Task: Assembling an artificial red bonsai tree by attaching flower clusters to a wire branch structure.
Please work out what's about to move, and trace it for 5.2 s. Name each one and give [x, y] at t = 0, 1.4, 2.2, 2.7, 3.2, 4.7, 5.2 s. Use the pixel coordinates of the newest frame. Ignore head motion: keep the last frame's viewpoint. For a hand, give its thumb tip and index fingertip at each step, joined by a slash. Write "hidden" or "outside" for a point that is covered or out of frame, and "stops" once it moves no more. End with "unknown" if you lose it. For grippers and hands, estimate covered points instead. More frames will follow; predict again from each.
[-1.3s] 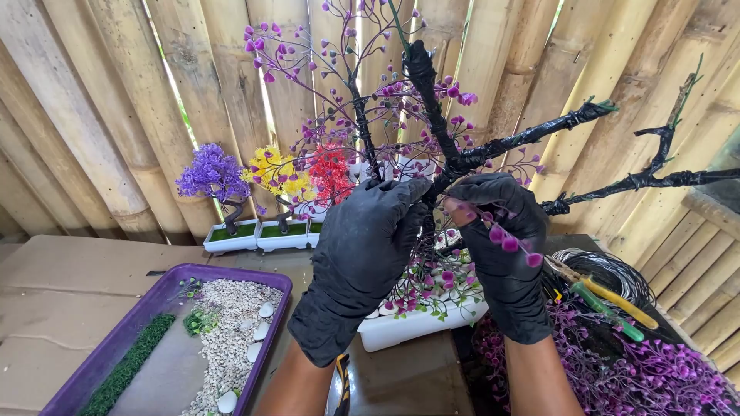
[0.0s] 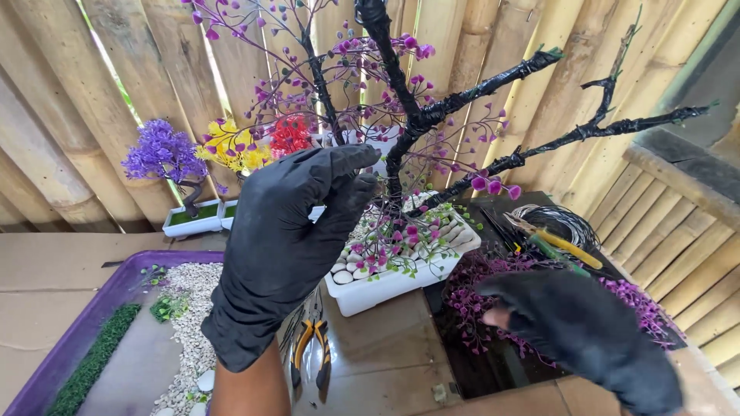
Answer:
purple flower sprig: hidden [539, 272] [560, 255] [548, 271] [551, 280] [699, 115] [520, 89]
left hand: [366, 180]/[373, 156] [528, 317]/[526, 286] [519, 314]/[476, 319] [513, 290]/[511, 247] [543, 283]/[524, 272] [374, 169]/[384, 151] [386, 169]/[395, 139]
right hand: [485, 318]/[474, 287] [537, 261]/[529, 249] [563, 244]/[564, 256] [515, 266]/[518, 263] [534, 298]/[534, 227] [567, 129]/[563, 125] [440, 115]/[442, 117]

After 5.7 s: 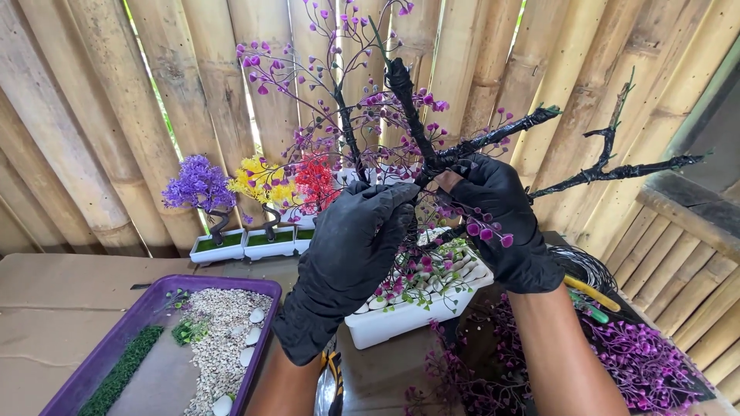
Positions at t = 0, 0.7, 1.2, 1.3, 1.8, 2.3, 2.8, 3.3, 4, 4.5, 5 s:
purple flower sprig: hidden hidden hidden hidden [451, 364] [451, 364] [452, 371] [506, 307] [428, 270] [386, 199] [347, 209]
left hand: [406, 210]/[417, 186] [411, 213]/[418, 186] [411, 214]/[420, 187] [412, 214]/[421, 187] [398, 226]/[402, 201] [417, 259]/[430, 226] [433, 313]/[448, 282] [451, 315]/[454, 278] [418, 271]/[413, 255] [428, 253]/[378, 142] [403, 232]/[387, 225]
right hand: [440, 171]/[429, 185] [433, 179]/[432, 178] [436, 179]/[428, 180] [444, 179]/[435, 177] [547, 274]/[535, 269] [482, 390]/[475, 361] [479, 398]/[474, 360] [518, 325]/[506, 312] [445, 316]/[450, 264] [473, 257]/[502, 223] [439, 243]/[460, 189]

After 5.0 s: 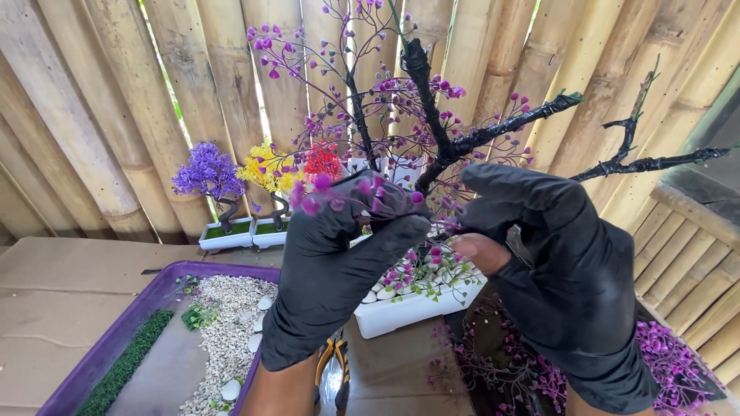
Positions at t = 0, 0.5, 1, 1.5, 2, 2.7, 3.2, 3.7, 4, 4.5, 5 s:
purple flower sprig: [364, 199] [356, 163] [305, 201] [365, 190] [387, 202] [377, 189] [392, 185] [402, 187] [406, 197] [375, 201] [412, 216]
left hand: [420, 224]/[403, 217] [431, 276]/[412, 167] [413, 201]/[399, 184] [410, 191]/[403, 173] [427, 177]/[426, 166] [430, 175]/[426, 168] [433, 174]/[428, 168] [445, 167]/[440, 178] [451, 170]/[446, 180] [416, 179]/[410, 182] [431, 232]/[426, 196]
right hand: [458, 237]/[482, 180] [487, 183]/[520, 176] [546, 197]/[590, 165] [509, 171]/[514, 154] [493, 173]/[491, 157] [483, 179]/[482, 161] [485, 182]/[485, 159] [487, 184]/[490, 161] [483, 184]/[488, 161] [504, 181]/[493, 159] [530, 184]/[521, 174]

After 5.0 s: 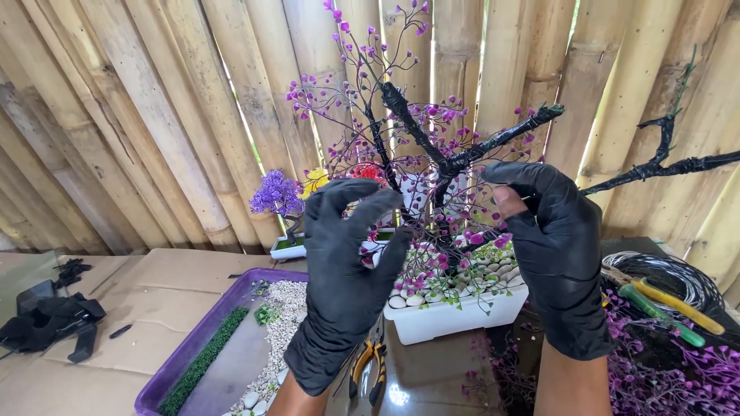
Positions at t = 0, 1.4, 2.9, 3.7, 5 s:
purple flower sprig: [387, 214] [425, 195] [421, 199] [400, 211] hidden
left hand: [405, 226]/[397, 198] [431, 191]/[426, 179] [424, 180]/[406, 188] [413, 192]/[398, 165] [433, 166]/[419, 173]
right hand: [501, 184]/[495, 177] [486, 190]/[470, 176] [489, 189]/[468, 181] [480, 205]/[457, 180] [498, 186]/[479, 176]

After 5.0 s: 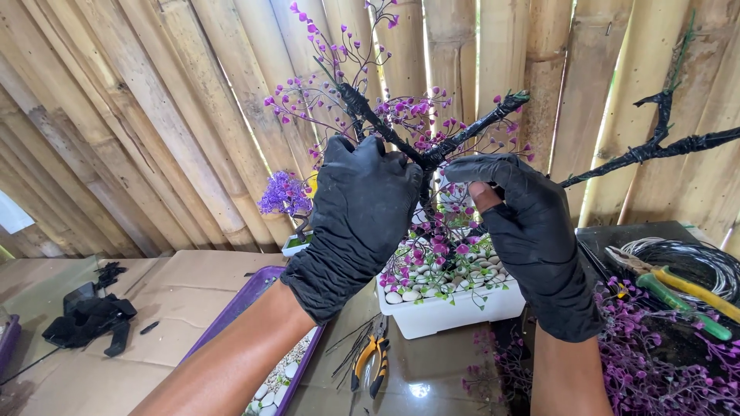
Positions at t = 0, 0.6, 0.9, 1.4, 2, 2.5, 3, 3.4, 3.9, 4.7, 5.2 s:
purple flower sprig: hidden hidden hidden hidden [494, 388] [517, 355] [500, 370] [568, 324] [507, 351] [574, 326] [542, 328]
left hand: [409, 162]/[396, 169] [419, 164]/[382, 144] [410, 168]/[377, 174] [324, 297]/[310, 227] outside/[458, 415] [465, 400]/[464, 388] [483, 384]/[483, 374] [467, 375]/[464, 364] [503, 403]/[514, 371] [478, 412]/[485, 388] [410, 380]/[420, 372]
right hand: [473, 179]/[454, 169] [466, 181]/[452, 172] [479, 183]/[464, 171] [519, 182]/[503, 168] [513, 382]/[513, 382] [554, 387]/[534, 356] [531, 391]/[510, 366] [613, 353]/[589, 335] [536, 394]/[529, 372] [554, 345]/[564, 334] [510, 343]/[513, 332]

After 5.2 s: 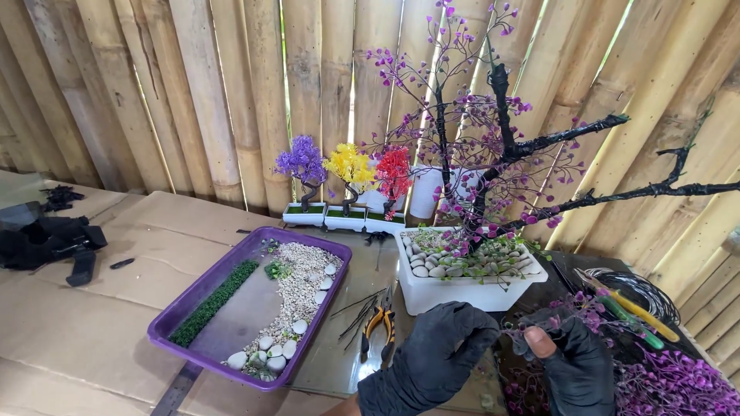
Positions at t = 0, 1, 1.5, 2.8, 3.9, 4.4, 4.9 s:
purple flower sprig: [445, 199] [453, 194] [450, 194] [438, 192] [452, 189] [460, 191] [488, 185]
purple flower sprig: [561, 314] [612, 267] [592, 240] [560, 211] [561, 215] [580, 210] [668, 281]
left hand: [492, 330]/[494, 326] [464, 208]/[474, 181] [495, 213]/[495, 183] [429, 172]/[446, 166] [492, 187]/[480, 162] [477, 182]/[471, 165] [508, 299]/[508, 271]
right hand: [530, 325]/[531, 317] [552, 256]/[539, 254] [533, 235]/[519, 231] [520, 222]/[517, 204] [506, 217]/[507, 198] [526, 212]/[534, 195] [571, 289]/[569, 279]

